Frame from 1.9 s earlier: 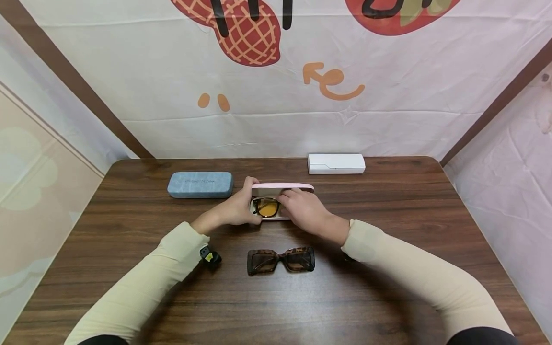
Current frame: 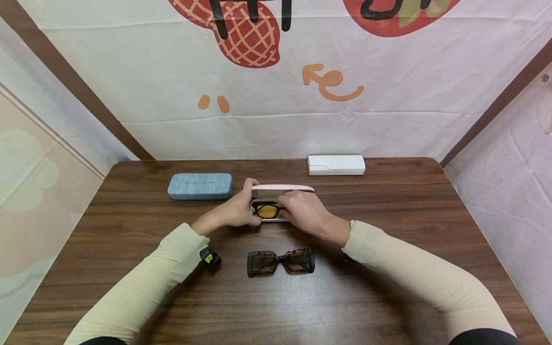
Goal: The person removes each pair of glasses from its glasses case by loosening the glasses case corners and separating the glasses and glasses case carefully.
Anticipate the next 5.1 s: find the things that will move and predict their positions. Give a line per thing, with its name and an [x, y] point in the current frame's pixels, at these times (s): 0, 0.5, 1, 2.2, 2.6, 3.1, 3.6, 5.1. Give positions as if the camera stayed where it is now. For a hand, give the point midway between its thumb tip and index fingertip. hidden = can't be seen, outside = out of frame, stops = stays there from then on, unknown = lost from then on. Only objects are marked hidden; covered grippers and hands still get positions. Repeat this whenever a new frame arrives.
amber-lens round sunglasses: [280, 208] [283, 205] [285, 204] [295, 206] [300, 208] [304, 215] [311, 218] [347, 233]
right hand: [270, 210] [271, 208] [274, 205] [284, 206] [289, 209] [294, 216] [302, 219] [341, 232]

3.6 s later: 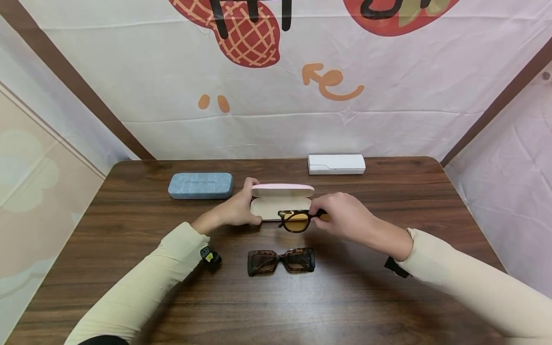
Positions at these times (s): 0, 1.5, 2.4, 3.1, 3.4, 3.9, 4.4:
amber-lens round sunglasses: [310, 218] [347, 233] [354, 249] [353, 253] stops
right hand: [302, 219] [341, 232] [346, 247] [345, 250] stops

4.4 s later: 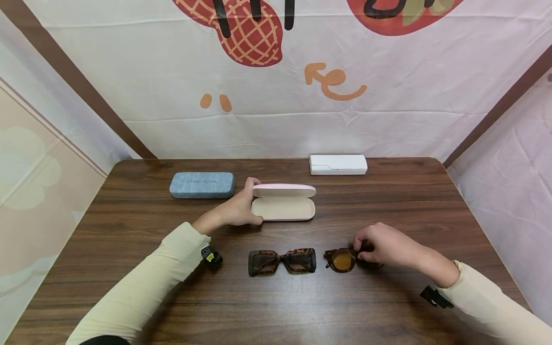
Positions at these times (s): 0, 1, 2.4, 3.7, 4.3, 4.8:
right hand: [347, 254] [347, 254] [340, 250] [325, 219] [322, 209] unknown

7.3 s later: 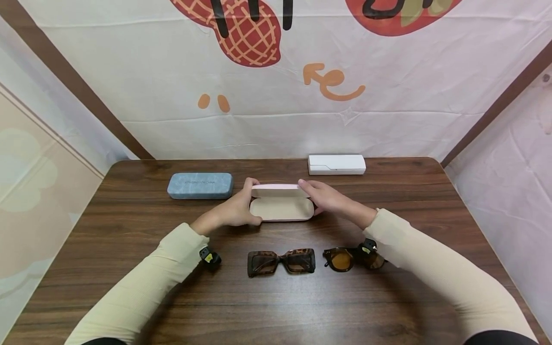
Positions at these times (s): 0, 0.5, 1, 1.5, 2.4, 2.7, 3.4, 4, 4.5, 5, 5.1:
left hand: [251, 201] [251, 201] [251, 203] [250, 204] [251, 207] [250, 207] [251, 208] [250, 213] [251, 213] [255, 211] [255, 212]
right hand: [289, 184] [285, 186] [285, 187] [285, 189] [285, 193] [284, 194] [284, 198] [287, 209] [285, 203] stops

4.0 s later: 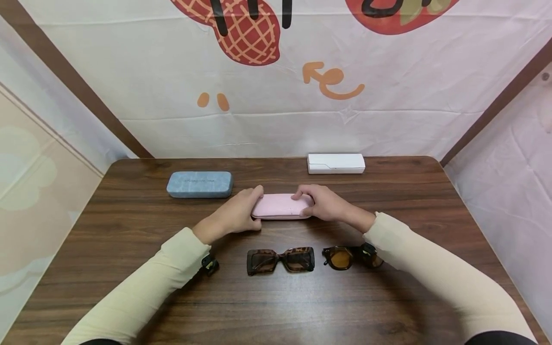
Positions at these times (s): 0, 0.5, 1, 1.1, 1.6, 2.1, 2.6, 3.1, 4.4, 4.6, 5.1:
pink glasses case: [282, 206] [281, 206] [284, 202] [284, 203] [282, 206] [283, 207] [285, 199] [298, 193] [337, 182] stops
right hand: [286, 207] [285, 202] [288, 201] [289, 201] [288, 204] [289, 205] [293, 198] [306, 190] [342, 180] stops

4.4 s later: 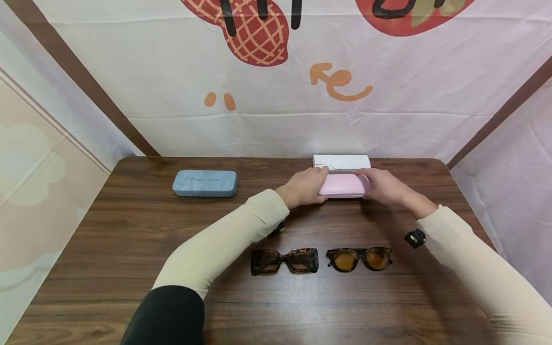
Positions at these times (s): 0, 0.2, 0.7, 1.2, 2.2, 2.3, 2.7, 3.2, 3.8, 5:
left hand: [314, 188] [317, 188] [319, 187] [320, 188] [320, 186] [321, 185] [320, 182] [321, 175] [309, 174] [271, 170]
right hand: [347, 183] [350, 183] [351, 184] [351, 184] [349, 183] [349, 183] [347, 180] [342, 174] [329, 174] [292, 170]

